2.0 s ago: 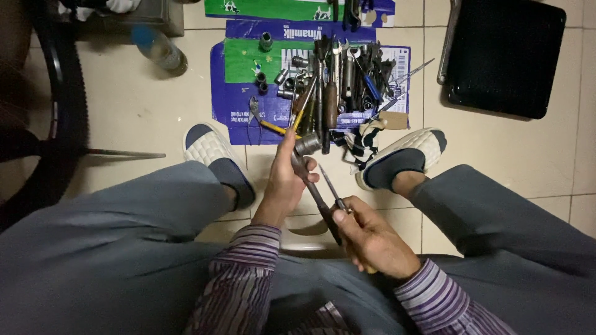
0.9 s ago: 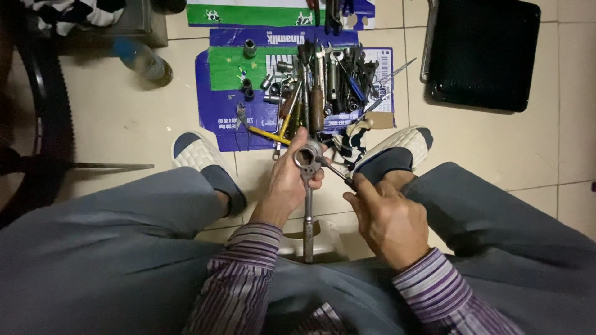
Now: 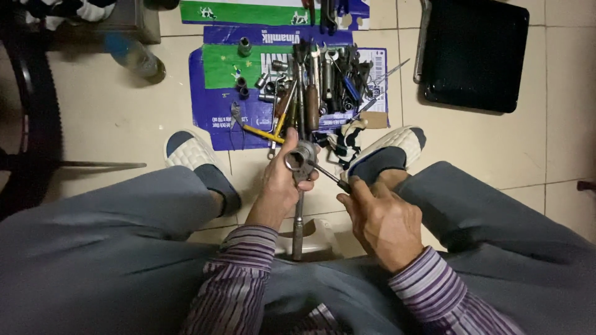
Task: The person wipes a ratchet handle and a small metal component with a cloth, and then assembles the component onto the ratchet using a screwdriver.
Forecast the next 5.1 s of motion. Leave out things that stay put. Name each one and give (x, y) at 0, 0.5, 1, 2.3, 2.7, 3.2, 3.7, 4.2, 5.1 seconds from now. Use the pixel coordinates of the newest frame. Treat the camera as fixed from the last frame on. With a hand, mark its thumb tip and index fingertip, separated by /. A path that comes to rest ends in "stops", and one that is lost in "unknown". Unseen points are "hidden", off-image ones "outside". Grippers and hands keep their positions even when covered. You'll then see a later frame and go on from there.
steel ratchet handle: (300, 202) (302, 202) (299, 205) (293, 207) (292, 212) (295, 216) (302, 209) (306, 200) (318, 203)
yellow-handled screwdriver: (346, 187) (342, 193) (339, 195) (352, 197) (351, 202) (349, 209) (353, 198) (354, 192) (358, 184)
chrome socket: (295, 161) (297, 160) (298, 163) (305, 174) (305, 181) (310, 186) (317, 177) (308, 148) (322, 150)
left hand: (291, 128)/(316, 151) (288, 130)/(318, 152) (292, 133)/(317, 157) (305, 139)/(326, 171) (310, 145)/(326, 174) (316, 149)/(331, 187) (311, 159)/(322, 148) (299, 125)/(313, 136) (307, 145)/(322, 135)
right hand: (342, 198)/(353, 182) (333, 202)/(345, 199) (333, 199)/(344, 203) (345, 203)/(353, 204) (343, 209)/(352, 212) (337, 232)/(345, 228) (339, 219)/(350, 218) (348, 196)/(356, 209) (350, 190)/(365, 201)

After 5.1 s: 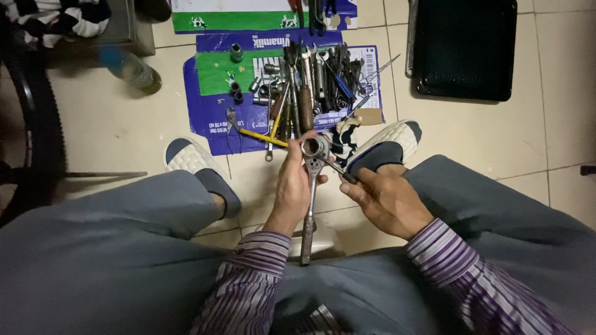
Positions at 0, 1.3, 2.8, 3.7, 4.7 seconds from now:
steel ratchet handle: (311, 199) (303, 199) (270, 171) (266, 169) (272, 163)
yellow-handled screwdriver: (350, 179) (339, 177) (319, 173) stops
chrome socket: (312, 147) (302, 150) (292, 147) hidden hidden
left hand: (297, 142)/(312, 133) (318, 152)/(305, 144) (310, 145)/(300, 140) (310, 143)/(297, 148) (298, 141)/(301, 158)
right hand: (342, 184)/(358, 195) (336, 187)/(349, 195) (318, 185)/(320, 185) (328, 184)/(329, 178) (324, 184)/(323, 180)

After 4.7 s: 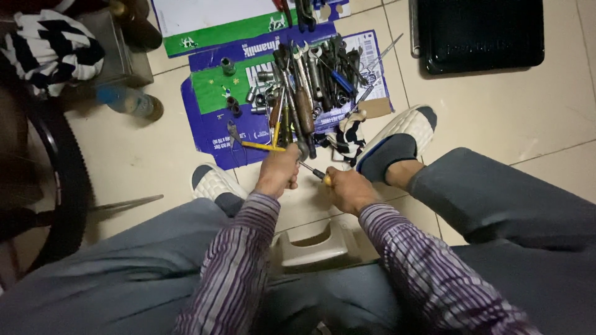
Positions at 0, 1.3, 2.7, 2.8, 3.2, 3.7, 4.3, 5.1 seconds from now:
steel ratchet handle: (271, 175) (272, 182) (275, 185) (273, 186) (274, 190) (269, 184) stops
yellow-handled screwdriver: (319, 174) (325, 182) (334, 189) (332, 189) (333, 196) (332, 192) (316, 183) (318, 181)
chrome socket: hidden (299, 168) (305, 174) (304, 175) (302, 174) (300, 173) (289, 164) (285, 164)
left hand: (295, 148)/(300, 166) (299, 161)/(303, 179) (306, 165)/(309, 181) (305, 166)/(307, 183) (309, 172)/(310, 190) (301, 164)/(303, 180) (288, 154)/(297, 172) (285, 151)/(290, 172)
right hand: (328, 189)/(328, 183) (332, 191)/(344, 190) (326, 190)/(347, 208) (329, 194)/(347, 204) (328, 207)/(341, 216) (324, 203)/(345, 204) (304, 194)/(319, 207) (319, 190)/(332, 190)

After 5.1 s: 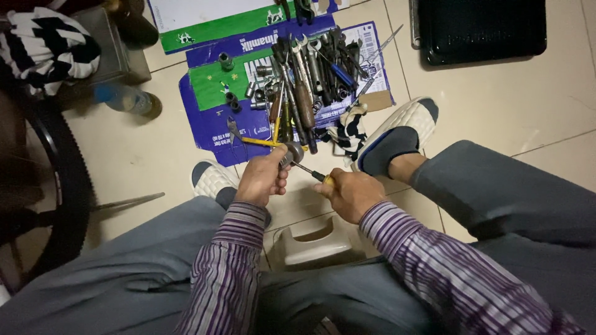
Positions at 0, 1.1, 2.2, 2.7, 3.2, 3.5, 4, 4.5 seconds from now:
steel ratchet handle: (271, 184) (268, 175) (282, 165) (310, 147) (312, 145) (311, 150) (313, 148) (315, 147)
yellow-handled screwdriver: (319, 176) (340, 148) (339, 122) (362, 102) (369, 95) (375, 93) (381, 92) (381, 93)
chrome socket: (286, 159) (287, 154) (273, 155) (298, 150) (299, 149) (304, 143) (310, 149) (313, 148)
left hand: (286, 146)/(291, 167) (289, 145)/(293, 162) (282, 143)/(279, 151) (312, 147)/(302, 147) (311, 151)/(296, 140) (314, 153)/(307, 130) (323, 160)/(317, 133) (327, 160)/(319, 133)
right hand: (321, 185)/(334, 185) (320, 160)/(324, 160) (314, 125)/(314, 130) (355, 88)/(324, 94) (363, 83)/(324, 85) (370, 81)/(332, 79) (376, 78)/(337, 74) (375, 78)/(340, 75)

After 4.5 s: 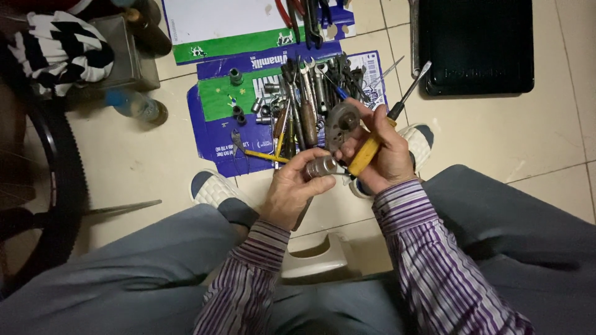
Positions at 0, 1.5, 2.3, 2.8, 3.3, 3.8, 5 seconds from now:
steel ratchet handle: (323, 166) (319, 167) (319, 150) (582, 6) (376, 74) (304, 67) (255, 107)
yellow-handled screwdriver: (389, 119) (383, 120) (356, 157) outside (400, 53) (326, 59) (299, 115)
chrome socket: (320, 167) (322, 165) (325, 171) outside (211, 74) (216, 119) (216, 117)
left hand: (334, 179)/(327, 152) (324, 172)/(330, 158) (326, 131)/(338, 111) outside (210, 69)/(222, 84) (227, 110)/(233, 120) (262, 99)/(267, 109)
right hand: (385, 105)/(350, 100) (370, 108)/(347, 104) (318, 177)/(319, 177) outside/(555, 66) (378, 78)/(379, 88) (304, 82)/(310, 85) (289, 122)/(293, 128)

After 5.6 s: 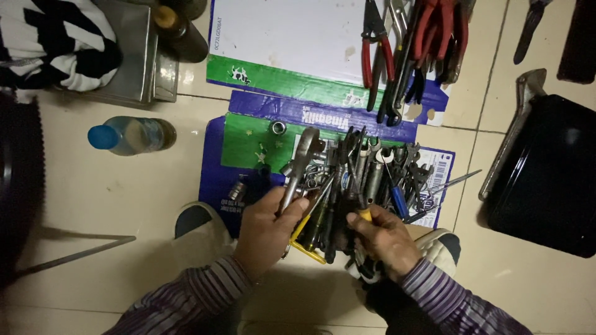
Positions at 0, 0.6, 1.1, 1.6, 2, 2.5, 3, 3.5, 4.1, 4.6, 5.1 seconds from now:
steel ratchet handle: (287, 197) (288, 209) (296, 205) (290, 217) (289, 219) (294, 219) (306, 204) (307, 213) (316, 214) (318, 219) (322, 219)
yellow-handled screwdriver: (362, 207) (360, 204) (360, 205) (359, 208) (358, 211) (359, 210) (381, 197) (396, 177) (398, 177) stops
left hand: (302, 202)/(296, 214) (309, 201)/(293, 226) (312, 200)/(298, 223) (301, 192)/(318, 205) (301, 190)/(317, 204) (310, 196)/(318, 211) (317, 211)/(321, 197) (323, 221)/(325, 212) (327, 224)/(328, 217) (330, 226)/(322, 233) (334, 225)/(326, 238)
right hand: (351, 218)/(356, 226) (353, 225)/(353, 217) (352, 222)/(351, 218) (352, 222)/(351, 220) (350, 225)/(350, 221) (352, 223)/(350, 222) (374, 194)/(361, 205) (379, 183)/(366, 195) (380, 185)/(375, 200) (375, 186)/(373, 203) (377, 189)/(375, 204)

